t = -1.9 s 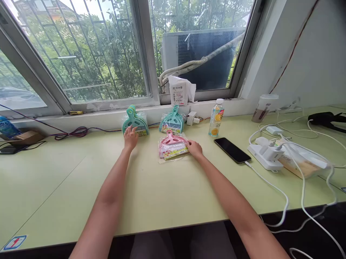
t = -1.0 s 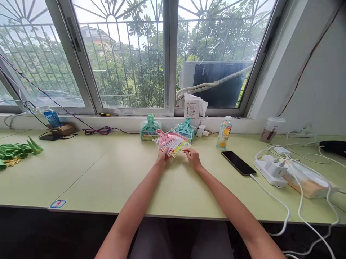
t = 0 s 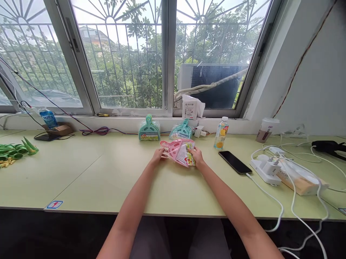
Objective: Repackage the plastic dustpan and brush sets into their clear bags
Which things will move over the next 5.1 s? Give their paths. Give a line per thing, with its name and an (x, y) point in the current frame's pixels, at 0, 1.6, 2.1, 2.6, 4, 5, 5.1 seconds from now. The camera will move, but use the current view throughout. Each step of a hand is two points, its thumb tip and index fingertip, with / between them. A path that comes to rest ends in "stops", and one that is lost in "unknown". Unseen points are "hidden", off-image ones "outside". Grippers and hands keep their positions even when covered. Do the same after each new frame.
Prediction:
pink plastic dustpan: (177, 152) hidden (181, 158) (181, 157) (186, 159) stops
pink hand brush with white bristles: (178, 152) hidden (181, 160) (182, 159) (184, 159) stops
colorful printed label card: (190, 155) (217, 153) stops
clear plastic bag: (170, 150) (151, 149) stops
right hand: (187, 148)/(190, 147) (202, 145)/(199, 144) (183, 151)/(185, 152) (181, 151)/(185, 150) (184, 150)/(187, 150) stops

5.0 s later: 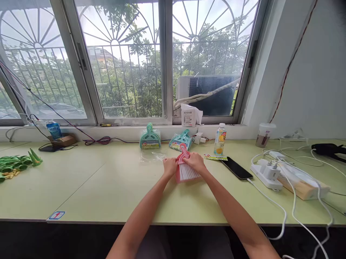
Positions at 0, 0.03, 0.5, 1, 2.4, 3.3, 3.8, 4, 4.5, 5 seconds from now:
pink plastic dustpan: (185, 168) (185, 168) (186, 173) (171, 168) (177, 168) (190, 175) (189, 176) (190, 175) (192, 176) (193, 176)
pink hand brush with white bristles: (187, 166) (187, 166) (190, 166) hidden (204, 172) (193, 174) (192, 175) (192, 175) (194, 175) (195, 175)
left hand: (178, 159)/(178, 164) (178, 159)/(178, 164) (178, 160)/(178, 164) (164, 163)/(162, 166) (166, 161)/(164, 166) (174, 166)/(177, 164) (175, 166)/(177, 165) (175, 167)/(177, 167) (176, 168)/(177, 167) (176, 170)/(181, 169)

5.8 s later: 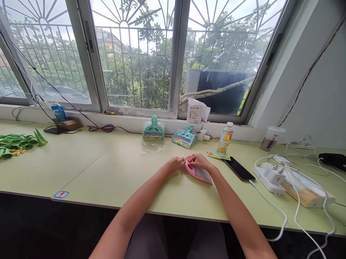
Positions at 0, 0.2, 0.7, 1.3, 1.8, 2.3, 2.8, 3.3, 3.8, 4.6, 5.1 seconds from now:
pink plastic dustpan: (196, 171) (196, 172) (197, 171) (196, 170) (196, 170) (192, 166) (188, 158) (177, 153) stops
pink hand brush with white bristles: (198, 170) (198, 171) (199, 170) (198, 170) (198, 170) (194, 166) (188, 158) (177, 153) stops
colorful printed label card: (219, 156) (219, 156) (219, 156) (219, 156) (219, 156) (219, 156) (219, 156) (204, 155) (195, 156) (201, 146) (185, 158)
left hand: (179, 164)/(182, 165) (179, 164)/(182, 164) (179, 163)/(183, 164) (180, 164)/(183, 164) (180, 164)/(183, 164) (180, 155)/(183, 146) (185, 159)/(183, 153) (173, 153)/(170, 150) (173, 152)/(170, 149) (173, 151)/(172, 147) unknown
right hand: (189, 164)/(189, 165) (189, 164)/(188, 165) (188, 164)/(188, 165) (188, 164)/(190, 165) (188, 165)/(190, 166) (187, 158)/(188, 159) (200, 151)/(200, 149) (199, 157)/(197, 158) (202, 160)/(198, 158) (202, 152)/(203, 151) (191, 160)/(189, 157)

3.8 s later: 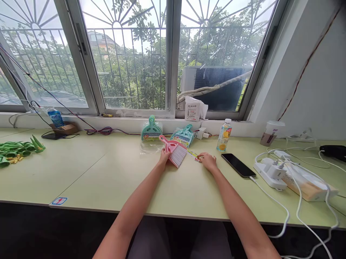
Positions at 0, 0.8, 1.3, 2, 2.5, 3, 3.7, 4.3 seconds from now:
pink plastic dustpan: (176, 153) (175, 151) (177, 152) (180, 153) (181, 148) (182, 148) (183, 149) (187, 153)
pink hand brush with white bristles: (176, 153) (175, 152) (177, 153) (180, 154) (182, 148) (182, 149) (183, 150) (187, 153)
colorful printed label card: (194, 155) (200, 145) (183, 157) (201, 144) (188, 153) (186, 154) (187, 154) (191, 156)
clear plastic bag: (151, 149) (151, 149) (151, 149) (151, 149) (151, 149) (151, 149) (151, 149) (160, 151)
right hand: (202, 158)/(197, 157) (201, 150)/(202, 149) (190, 159)/(188, 156) (197, 151)/(197, 151) (185, 159)/(186, 159) (188, 154)/(190, 157) (188, 154)/(188, 152) (192, 156)/(193, 154)

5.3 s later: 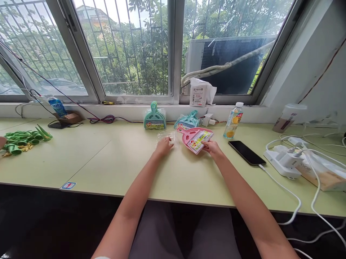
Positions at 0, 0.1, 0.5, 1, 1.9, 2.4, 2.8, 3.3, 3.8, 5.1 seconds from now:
pink plastic dustpan: (195, 138) (194, 139) (193, 141) (191, 143) (193, 138) (189, 136) (194, 131) (186, 133) stops
pink hand brush with white bristles: (195, 138) (195, 139) (194, 141) (192, 143) (193, 138) (190, 137) (195, 132) (187, 133) stops
colorful printed label card: (200, 140) (199, 141) (199, 143) (197, 144) (198, 140) (194, 140) (199, 135) (191, 138) stops
clear plastic bag: (167, 139) (168, 139) (165, 140) (159, 141) (159, 133) (171, 127) (168, 123) (174, 123) (177, 126) (181, 126)
left hand: (172, 145)/(172, 141) (172, 147)/(174, 144) (174, 147)/(178, 149) (167, 147)/(172, 145) (165, 140)/(169, 131) (174, 141)/(181, 134) (170, 131)/(156, 123) (175, 133)/(175, 128) (178, 137)/(179, 132) (182, 139)/(186, 137)
right hand: (201, 142)/(202, 140) (201, 143)/(201, 140) (200, 143)/(200, 141) (198, 145)/(198, 142) (199, 141)/(199, 138) (194, 140)/(195, 138) (199, 136)/(200, 135) (194, 138)/(194, 137) (193, 138)/(196, 134) (195, 137)/(196, 134)

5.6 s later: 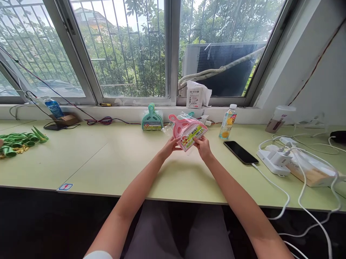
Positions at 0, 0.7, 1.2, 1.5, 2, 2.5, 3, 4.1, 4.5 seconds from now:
clear plastic bag: (181, 127) (183, 127) (184, 129) (183, 130) (184, 130) (183, 130) (183, 130) (187, 131) (187, 132)
left hand: (182, 138)/(183, 135) (184, 141)/(177, 128) (183, 142)/(185, 138) (181, 141)/(181, 142) (185, 142)/(185, 143) (182, 141)/(183, 143) (172, 131)/(164, 127) (185, 142)/(186, 138) (184, 143)/(184, 137)

